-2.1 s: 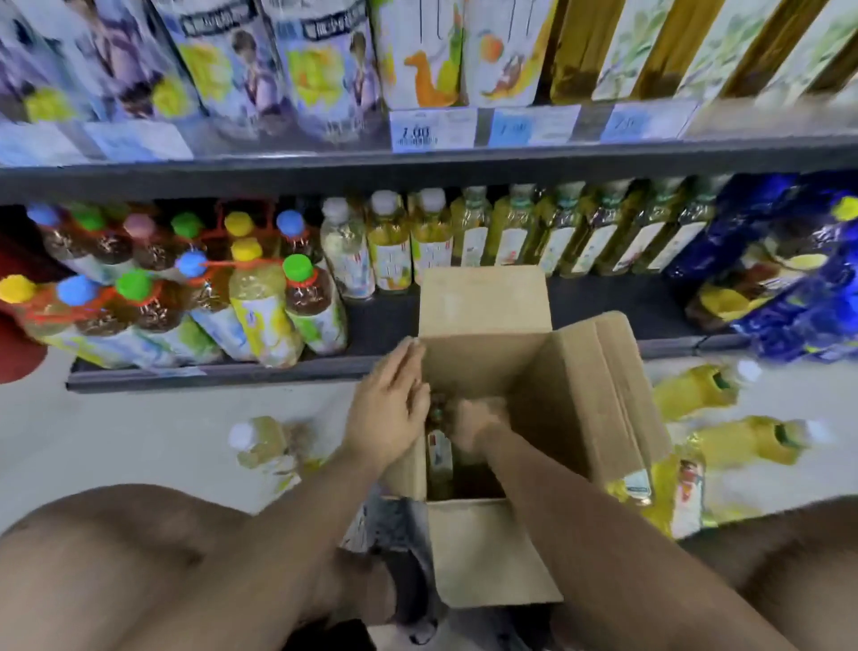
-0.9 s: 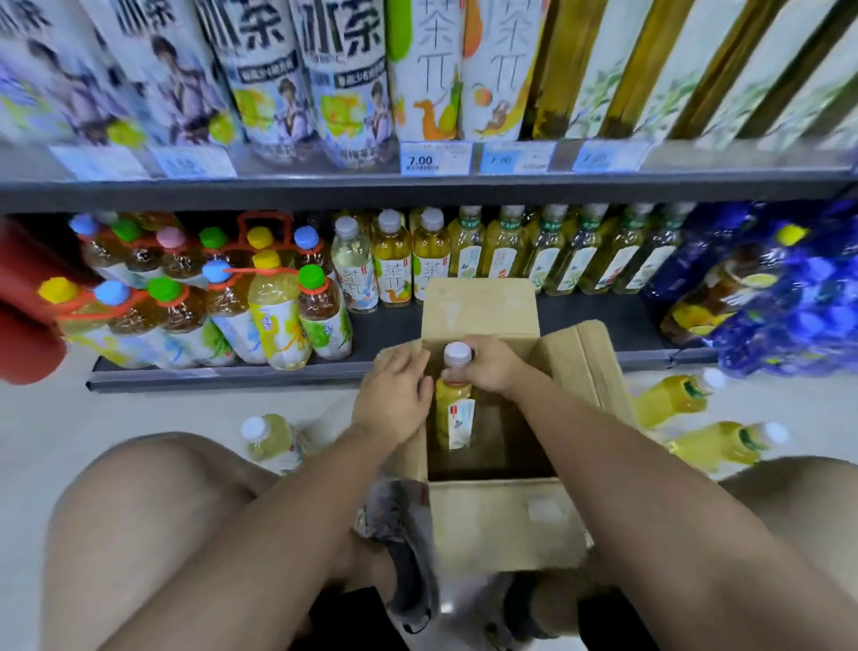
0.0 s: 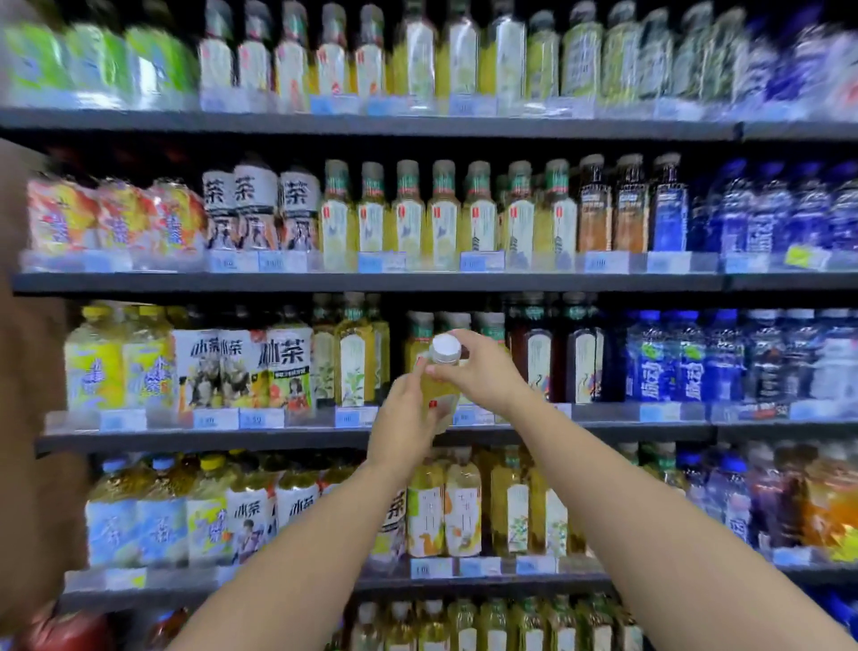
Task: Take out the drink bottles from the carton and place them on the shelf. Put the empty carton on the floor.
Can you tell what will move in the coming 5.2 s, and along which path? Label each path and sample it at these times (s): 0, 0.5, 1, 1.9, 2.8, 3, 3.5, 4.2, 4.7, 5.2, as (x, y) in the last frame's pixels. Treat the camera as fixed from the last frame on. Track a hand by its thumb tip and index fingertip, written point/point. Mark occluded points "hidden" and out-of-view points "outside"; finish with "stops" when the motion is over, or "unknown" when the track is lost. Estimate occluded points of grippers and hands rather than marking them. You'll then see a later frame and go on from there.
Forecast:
yellow tea bottle with white cap: (440, 384) (423, 366) stops
left hand: (447, 397)/(423, 351) (419, 370)/(406, 334) (424, 388)/(413, 365) (472, 511)/(473, 494) outside outside outside outside/(611, 631) outside/(604, 644) outside
right hand: (426, 368)/(435, 347) (409, 335)/(422, 323) (438, 379)/(438, 365) (512, 496)/(505, 488) outside outside outside outside outside/(642, 640) outside

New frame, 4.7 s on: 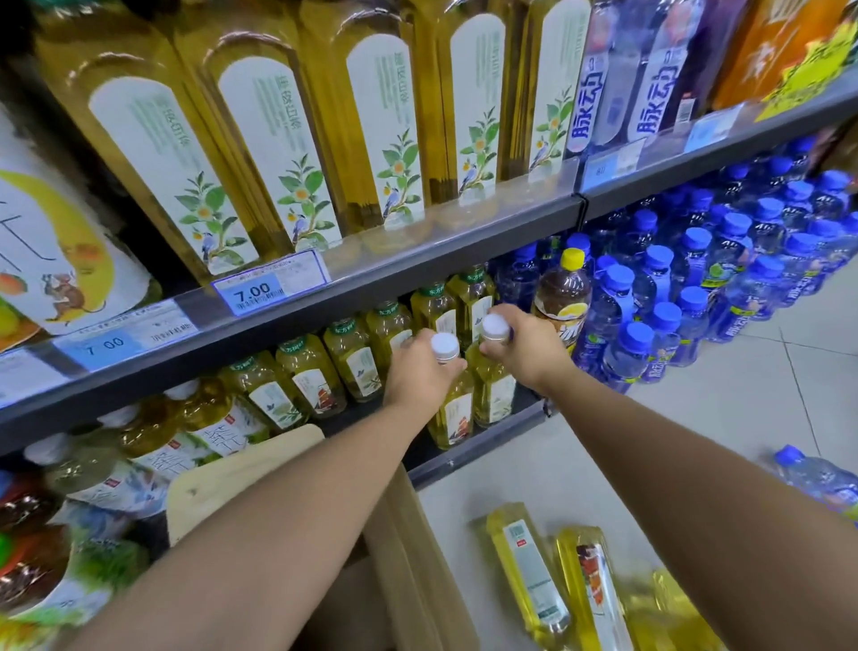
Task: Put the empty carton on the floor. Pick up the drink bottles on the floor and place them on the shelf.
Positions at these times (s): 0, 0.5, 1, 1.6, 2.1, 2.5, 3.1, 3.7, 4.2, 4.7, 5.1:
open brown cardboard carton: (335, 564) (335, 564) (335, 564) (335, 564) (335, 564) (331, 645) (431, 547) outside outside outside outside
yellow tea bottle with red-picture label: (450, 399) (449, 394) (453, 347) stops
yellow tea bottle with green-picture label: (492, 376) (495, 371) (492, 325) stops
left hand: (467, 359)/(442, 341) (471, 426)/(433, 394) (463, 374)/(445, 372) (477, 419)/(453, 433) (322, 510)/(316, 506) outside/(158, 609) outside unknown
right hand: (484, 344)/(491, 318) (479, 376)/(502, 361) (484, 326)/(504, 316) (495, 388)/(500, 406) (362, 503)/(392, 508) (397, 631)/(413, 588) (603, 647)/(607, 587) unknown

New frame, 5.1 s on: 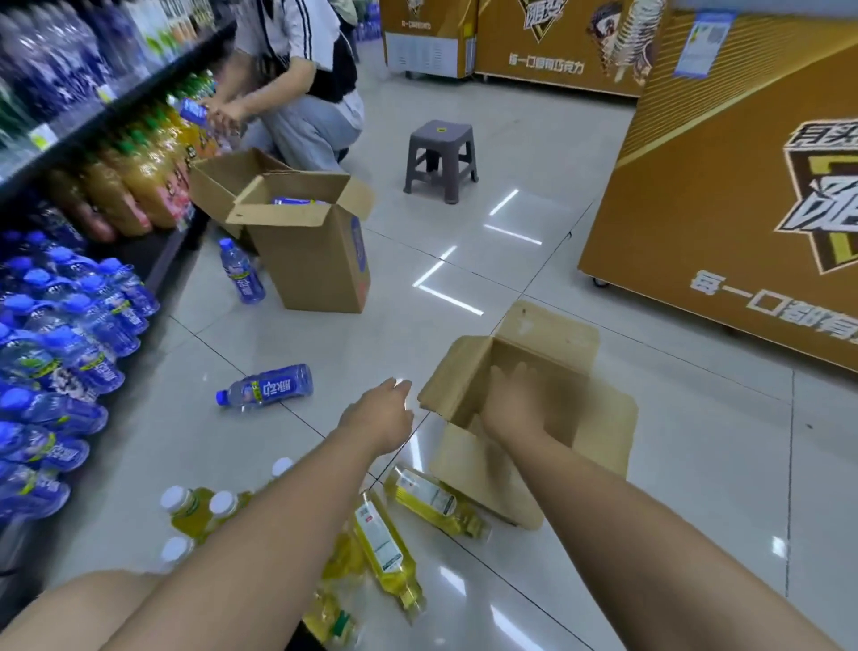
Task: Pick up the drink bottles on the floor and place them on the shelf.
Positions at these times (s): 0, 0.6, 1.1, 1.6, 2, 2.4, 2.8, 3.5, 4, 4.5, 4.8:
open brown cardboard carton: (530, 409) (514, 399) (514, 399) (514, 399) (514, 399) hidden hidden hidden hidden hidden hidden
yellow tea bottle with green-picture label: (189, 564) (189, 564) (189, 564) (163, 573) (70, 560) (28, 634) outside outside outside outside outside
yellow tea bottle with green-picture label: (196, 509) (196, 509) (196, 509) (196, 509) (196, 509) (191, 525) (163, 538) outside outside outside outside
left hand: (407, 406)/(405, 379) (53, 440)/(52, 409) (67, 631)/(65, 610) (162, 611)/(142, 557) (107, 568)/(56, 563) (49, 614)/outside outside outside outside outside outside
right hand: (504, 405)/(502, 361) (151, 428)/(140, 386) (155, 583)/(147, 561) (153, 570)/(166, 540) (14, 579)/(46, 547) (162, 519)/(157, 494) (136, 530)/(136, 518) outside outside outside outside

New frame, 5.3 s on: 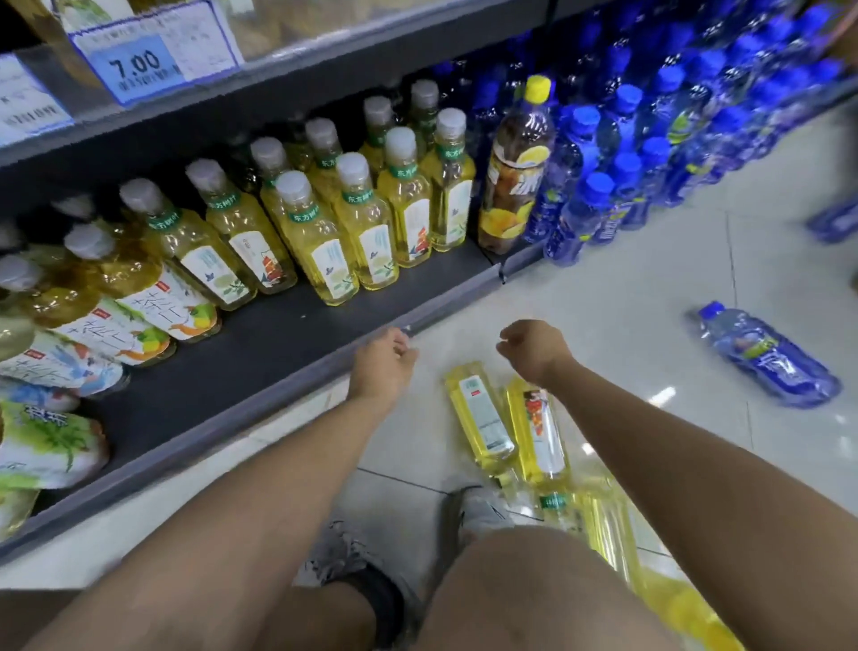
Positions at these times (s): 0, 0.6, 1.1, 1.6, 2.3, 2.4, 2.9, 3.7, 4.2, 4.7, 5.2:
yellow tea bottle with green-picture label: (483, 420) (483, 420) (473, 414) (465, 405) (451, 401) (441, 405) (408, 409) (164, 331) (191, 313) (213, 289) (213, 283)
yellow tea bottle with red-picture label: (539, 432) (539, 432) (541, 407) (543, 384) (533, 398) (533, 398) (487, 385) (258, 308) (270, 290) (290, 271) (275, 275)
left hand: (415, 349)/(407, 345) (475, 468)/(507, 453) (473, 436)/(502, 409) (464, 434)/(462, 382) (449, 383)/(440, 351) (436, 378)/(430, 343) (417, 380)/(386, 370) (176, 291)/(142, 290) (207, 311)/(176, 294) (233, 320)/(229, 321) (300, 326)/(308, 338)
right hand: (500, 344)/(504, 337) (535, 486)/(559, 466) (535, 468)/(552, 435) (569, 373)/(571, 376) (533, 375)/(557, 361) (536, 374)/(557, 363) (488, 365)/(504, 340) (233, 282)/(241, 251) (254, 292)/(274, 251) (288, 304)/(307, 314) (347, 313)/(356, 326)

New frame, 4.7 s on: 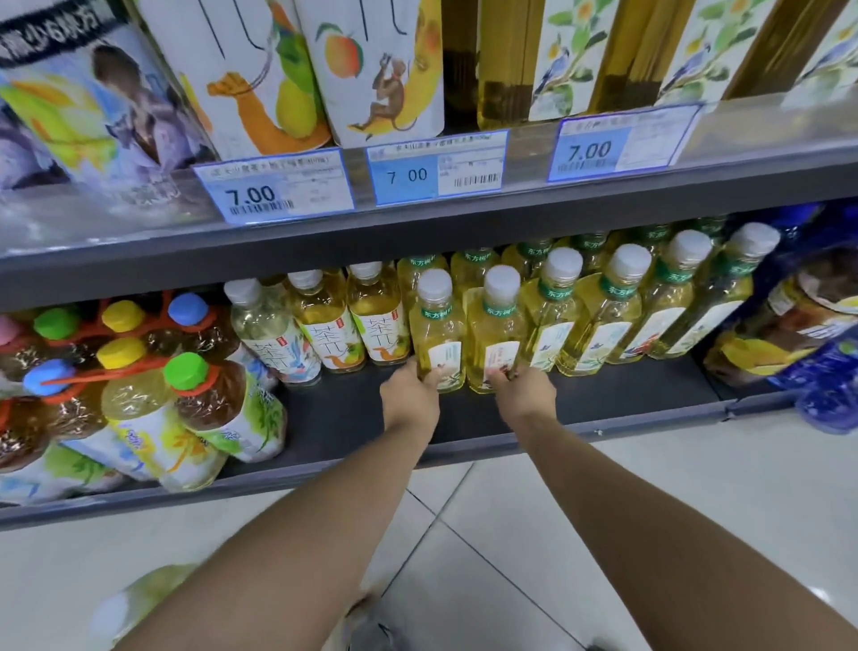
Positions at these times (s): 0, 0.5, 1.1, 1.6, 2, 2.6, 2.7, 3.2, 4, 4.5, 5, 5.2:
yellow tea bottle with red-picture label: outside outside outside outside outside (760, 424) (731, 387) (695, 356) (675, 346) stops
yellow tea bottle with green-picture label: outside outside outside outside outside outside (842, 417) (757, 358) (742, 340) stops
left hand: (440, 366)/(431, 364) (518, 404)/(519, 419) outside outside outside (814, 415)/(788, 370) (779, 374)/(750, 331) (739, 318)/(705, 289) (665, 375)/(650, 378) outside unknown
right hand: (493, 368)/(503, 382) (575, 410)/(574, 426) outside outside outside outside outside (788, 329)/(768, 295) (736, 380)/(745, 353) outside unknown

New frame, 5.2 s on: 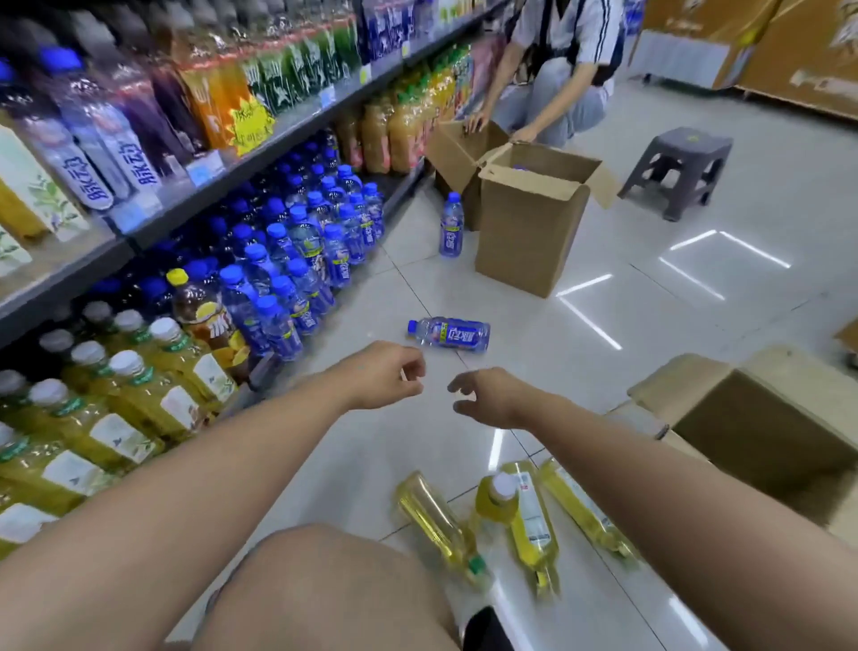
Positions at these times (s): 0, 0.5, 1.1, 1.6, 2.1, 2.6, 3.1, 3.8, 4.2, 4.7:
yellow tea bottle with green-picture label: (440, 526) (448, 538) (396, 508) (348, 485) (318, 504) (245, 447) (78, 507) (78, 496) (83, 494) (89, 486)
yellow tea bottle with green-picture label: (496, 503) (484, 506) (446, 443) (432, 427) (413, 421) (283, 408) (154, 446) (112, 450) (110, 450) (114, 444)
left hand: (418, 384)/(418, 379) (430, 536)/(449, 500) (388, 513)/(392, 477) (380, 470)/(364, 446) (340, 439)/(331, 435) (217, 418)/(203, 411) (54, 458)/(11, 463) (40, 461)/outside (34, 477)/(42, 445) (46, 439)/(1, 443)
right hand: (455, 403)/(451, 387) (489, 515)/(480, 487) (445, 442)/(448, 429) (420, 417)/(430, 404) (400, 402)/(415, 393) (261, 391)/(283, 371) (125, 436)/(137, 398) (96, 428)/(69, 416) (92, 428)/(62, 406) (100, 427)/(69, 405)

